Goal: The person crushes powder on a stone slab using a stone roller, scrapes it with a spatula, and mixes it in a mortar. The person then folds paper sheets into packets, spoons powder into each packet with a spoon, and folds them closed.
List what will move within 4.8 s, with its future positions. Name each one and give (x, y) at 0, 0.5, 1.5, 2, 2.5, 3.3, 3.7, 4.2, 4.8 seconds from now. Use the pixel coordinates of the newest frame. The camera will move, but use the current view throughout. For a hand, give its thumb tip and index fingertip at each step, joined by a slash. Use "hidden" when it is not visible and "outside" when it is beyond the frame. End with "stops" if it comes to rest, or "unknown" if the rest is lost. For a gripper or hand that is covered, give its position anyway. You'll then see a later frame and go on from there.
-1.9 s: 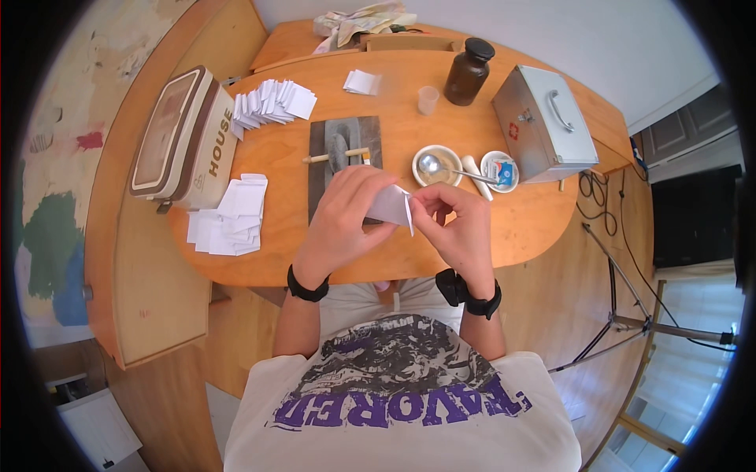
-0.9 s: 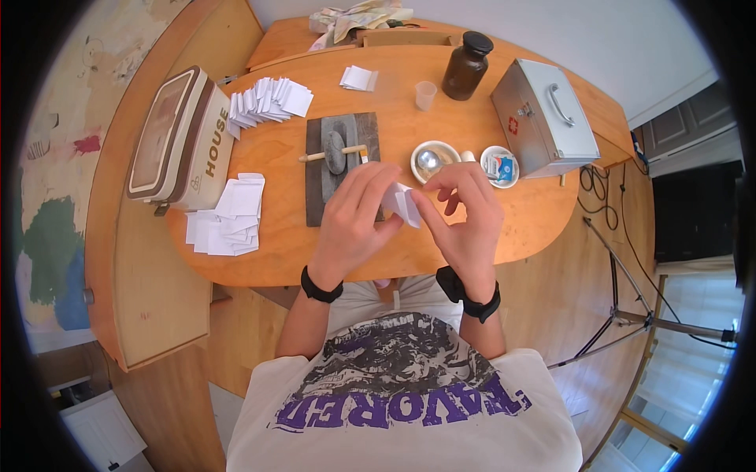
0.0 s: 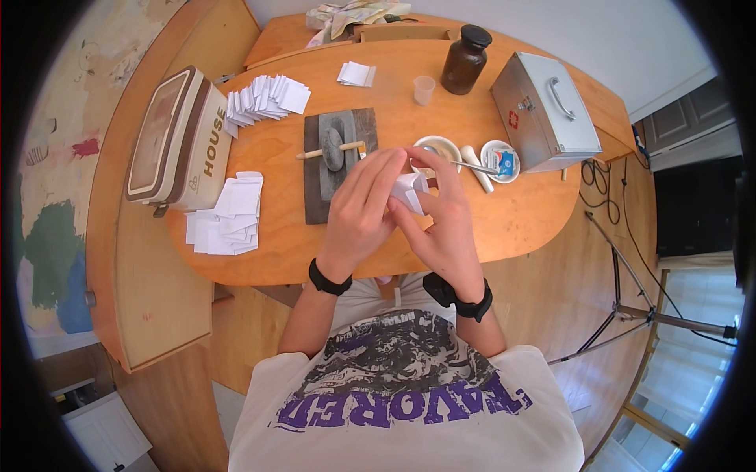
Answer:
white paper packet: (408, 192) (409, 186) (388, 161) (402, 149) stops
metal spoon: (461, 163) (461, 163) (461, 163) (456, 163) (455, 154) (463, 153) (470, 138) (441, 154) (472, 146)
left hand: (394, 195)/(400, 151) (398, 190)/(399, 146) (394, 174)/(382, 134) (416, 166)/(401, 130) (411, 167)/(400, 131) (412, 172)/(401, 135) (417, 177)/(398, 139) stops
right hand: (395, 206)/(398, 186) (403, 205)/(411, 185) (467, 180)/(482, 159) (484, 168)/(488, 168) (474, 156)/(478, 149) (489, 155)/(489, 152) (527, 147)/(520, 143) (472, 172)/(477, 164) (510, 158)/(513, 152)

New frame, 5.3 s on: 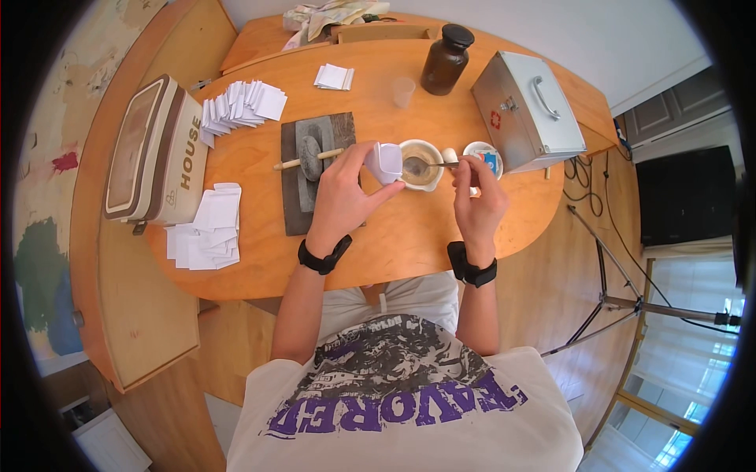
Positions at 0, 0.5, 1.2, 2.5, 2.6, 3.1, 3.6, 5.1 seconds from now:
metal spoon: (441, 165) (457, 147) (429, 165) (456, 149) (449, 148) (431, 164) (451, 154) (436, 161)
right hand: (460, 164)/(462, 158) (510, 157)/(505, 152) (461, 180)/(467, 172) (506, 157)/(501, 153) (501, 161)/(497, 155) (465, 180)/(469, 173) (488, 160)/(487, 157) (476, 181)/(482, 172)

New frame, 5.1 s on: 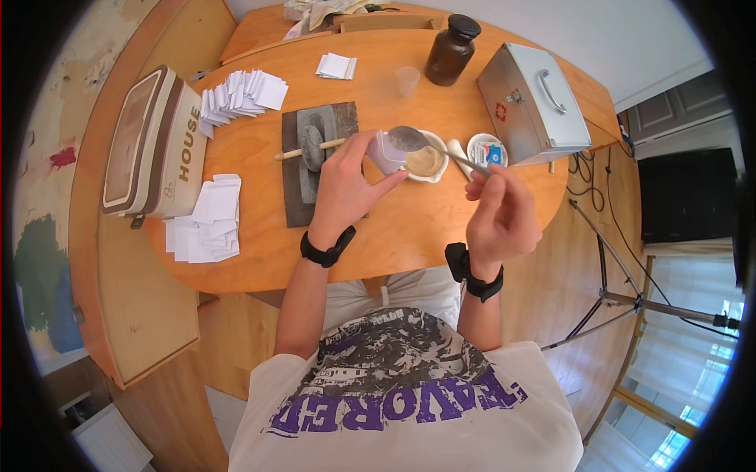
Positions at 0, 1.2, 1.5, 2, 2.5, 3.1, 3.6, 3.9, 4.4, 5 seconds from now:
metal spoon: (443, 152) (463, 140) (440, 153) (447, 150) (445, 155) (439, 150) (453, 147) (440, 157) (465, 140) (458, 143)
right hand: (484, 174)/(490, 165) (516, 156)/(512, 149) (478, 167)/(481, 161) (474, 154)/(477, 148) (472, 154)/(472, 151) (479, 163)/(481, 155) (485, 153)/(486, 146) (462, 157)/(465, 151) (512, 149)/(507, 144) (501, 158)/(503, 153)

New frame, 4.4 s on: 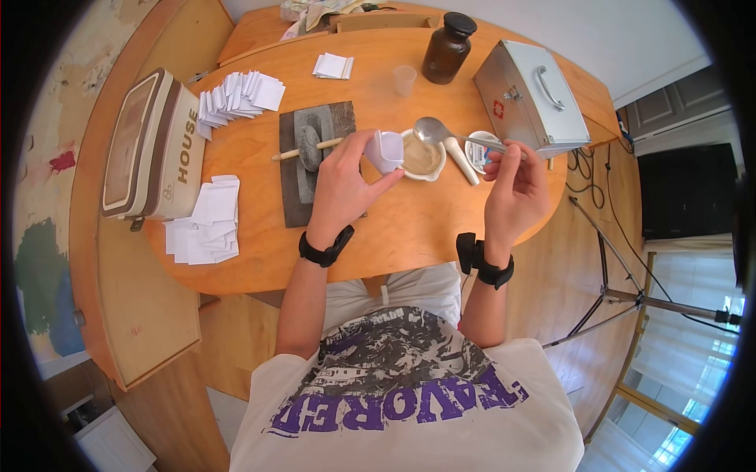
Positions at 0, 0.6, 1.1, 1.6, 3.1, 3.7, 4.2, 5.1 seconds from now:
metal spoon: (462, 138) (454, 140) (439, 156) (459, 140) (437, 157) (458, 137) (430, 153) (446, 158)
right hand: (509, 146)/(504, 142) (498, 155)/(499, 150) (462, 156)/(464, 151) (504, 145)/(497, 142) (459, 157)/(460, 152) (514, 145)/(507, 140) (466, 169)/(471, 160) (473, 155)/(473, 152)

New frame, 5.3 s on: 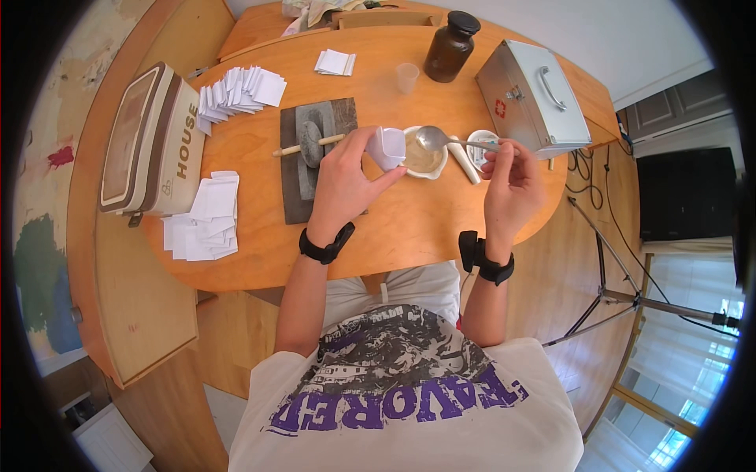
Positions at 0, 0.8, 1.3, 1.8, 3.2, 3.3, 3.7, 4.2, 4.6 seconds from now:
white paper packet: (387, 147) (387, 148) (387, 149) (390, 155) (362, 206) (361, 206) (367, 205) (363, 214) (366, 208)
metal spoon: (461, 143) (440, 147) (449, 155) (448, 163) (451, 217) stops
left hand: (403, 169)/(377, 132) (402, 168)/(377, 132) (403, 168)/(377, 133) (407, 181)/(388, 138) (334, 188)/(334, 175) (335, 186)/(336, 172) (341, 186)/(337, 160) (344, 185)/(349, 176) (341, 186)/(348, 182)
right hand: (501, 144)/(497, 142) (481, 165)/(486, 157) (485, 153)/(477, 154) (472, 165)/(475, 161) (374, 173)/(372, 169) (374, 175)/(370, 169) (380, 179)/(373, 168) (372, 193)/(364, 176) (375, 186)/(370, 174)

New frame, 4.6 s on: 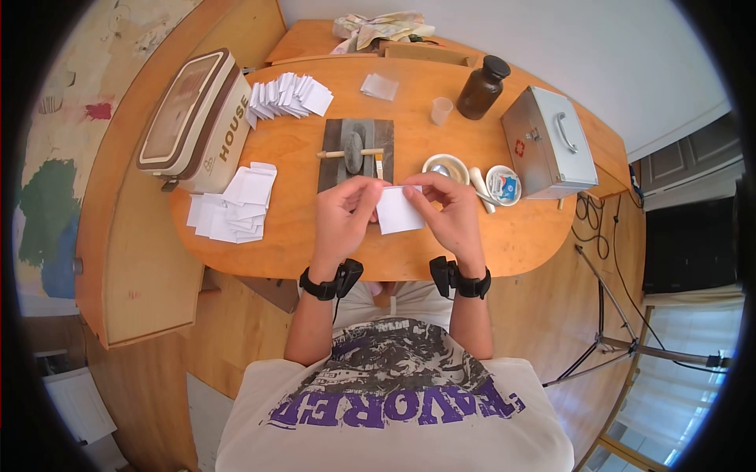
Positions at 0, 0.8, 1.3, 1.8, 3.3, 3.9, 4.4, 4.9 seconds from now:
white paper packet: (399, 209) (400, 220) (375, 204) (317, 97) stops
white paper packet: (252, 185) (252, 185) (252, 185) hidden (256, 191) (315, 185) (389, 200) (397, 196)
left hand: (380, 189)/(385, 187) (383, 201)/(382, 197) (358, 186)/(357, 183) (309, 99)/(308, 92) (271, 197)/(243, 178) (325, 210)/(297, 153) (382, 224)/(377, 170) (385, 217)/(392, 170)
right hand: (408, 194)/(405, 184) (406, 198)/(411, 199) (427, 193)/(426, 191) (439, 203)/(436, 204) (423, 214)/(419, 211) (381, 224)/(385, 205) (408, 199)/(406, 193) (416, 200)/(419, 188)

